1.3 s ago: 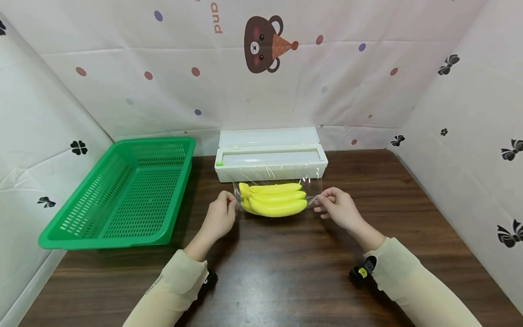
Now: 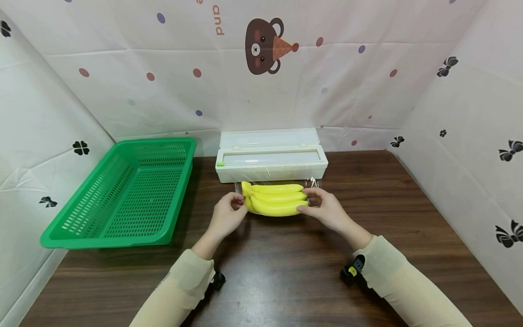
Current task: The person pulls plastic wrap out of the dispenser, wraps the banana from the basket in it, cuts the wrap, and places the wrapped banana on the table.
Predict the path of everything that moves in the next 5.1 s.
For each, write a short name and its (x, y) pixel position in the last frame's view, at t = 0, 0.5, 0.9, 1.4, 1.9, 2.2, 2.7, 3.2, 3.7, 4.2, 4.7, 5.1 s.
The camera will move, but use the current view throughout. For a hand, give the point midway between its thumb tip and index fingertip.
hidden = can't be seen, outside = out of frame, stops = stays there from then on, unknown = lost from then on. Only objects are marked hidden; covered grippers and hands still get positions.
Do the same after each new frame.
yellow banana bunch: (275, 200) (276, 200) (275, 199) (275, 197) (273, 196) (273, 195) (273, 193) (272, 190) (272, 188) stops
left hand: (246, 204) (250, 205) (253, 207) (251, 202) (252, 199) (252, 197) (252, 191) (250, 185) (249, 181) (271, 195) (274, 194) (274, 191)
right hand: (302, 200) (299, 204) (297, 204) (296, 198) (294, 195) (294, 191) (294, 184) (294, 179) stops

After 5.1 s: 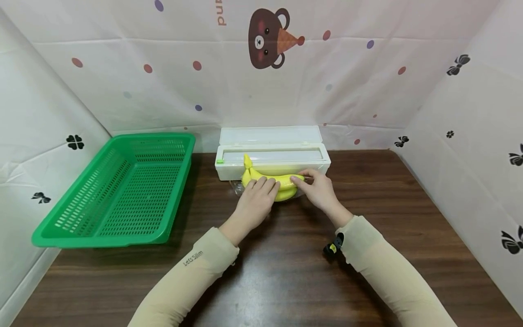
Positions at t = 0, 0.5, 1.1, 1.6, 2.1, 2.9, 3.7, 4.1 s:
left hand: (276, 191) (276, 191) (276, 189) (274, 185) (272, 186) (269, 183) stops
right hand: (296, 176) (286, 192) (283, 194) (280, 192) (278, 186) stops

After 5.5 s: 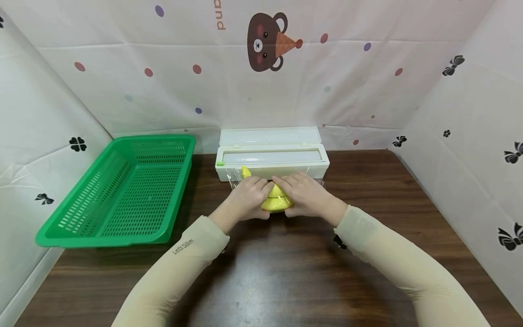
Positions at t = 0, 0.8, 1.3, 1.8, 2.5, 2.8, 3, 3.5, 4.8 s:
yellow banana bunch: (276, 194) (277, 205) (276, 208) (276, 206) (275, 203) (274, 202) (272, 201) (272, 199) (277, 193)
left hand: (272, 198) (273, 207) (271, 212) (271, 209) (269, 204) (269, 204) (269, 202) (271, 196) (272, 194)
right hand: (281, 195) (283, 204) (281, 206) (281, 202) (283, 207) (282, 205) (281, 204) (280, 202) (282, 194)

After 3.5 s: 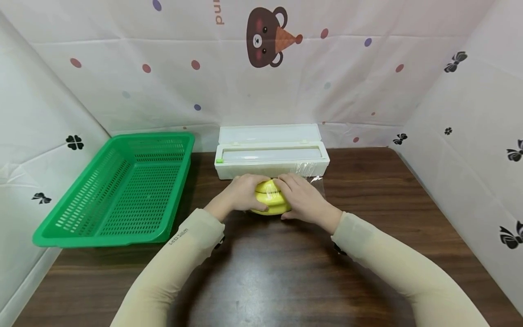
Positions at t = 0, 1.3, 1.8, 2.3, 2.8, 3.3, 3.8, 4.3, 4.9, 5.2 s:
yellow banana bunch: (272, 197) (277, 191) (277, 190) (277, 190) (278, 191) (279, 194) (279, 198) (280, 202) (279, 207) (279, 208)
left hand: (271, 195) (272, 192) (270, 190) (271, 190) (272, 193) (272, 196) (271, 201) (271, 204) (270, 209) (270, 210)
right hand: (280, 200) (282, 193) (283, 190) (283, 190) (283, 190) (285, 193) (285, 197) (284, 202) (286, 204) (288, 205)

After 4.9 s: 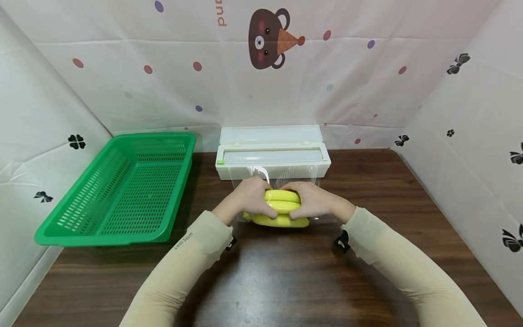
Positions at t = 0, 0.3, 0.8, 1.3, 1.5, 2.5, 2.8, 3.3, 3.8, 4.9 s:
left hand: (271, 210) (271, 211) (273, 212) (271, 214) (271, 214) (268, 209) (271, 208) (273, 197) (269, 201) (269, 207)

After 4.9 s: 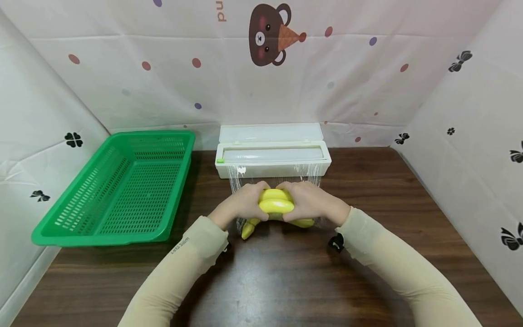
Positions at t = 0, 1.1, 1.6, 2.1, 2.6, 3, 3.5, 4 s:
left hand: (269, 206) (270, 201) (267, 202) (267, 200) (267, 199) (267, 197) stops
right hand: (281, 204) (279, 201) (280, 200) (281, 199) (282, 197) stops

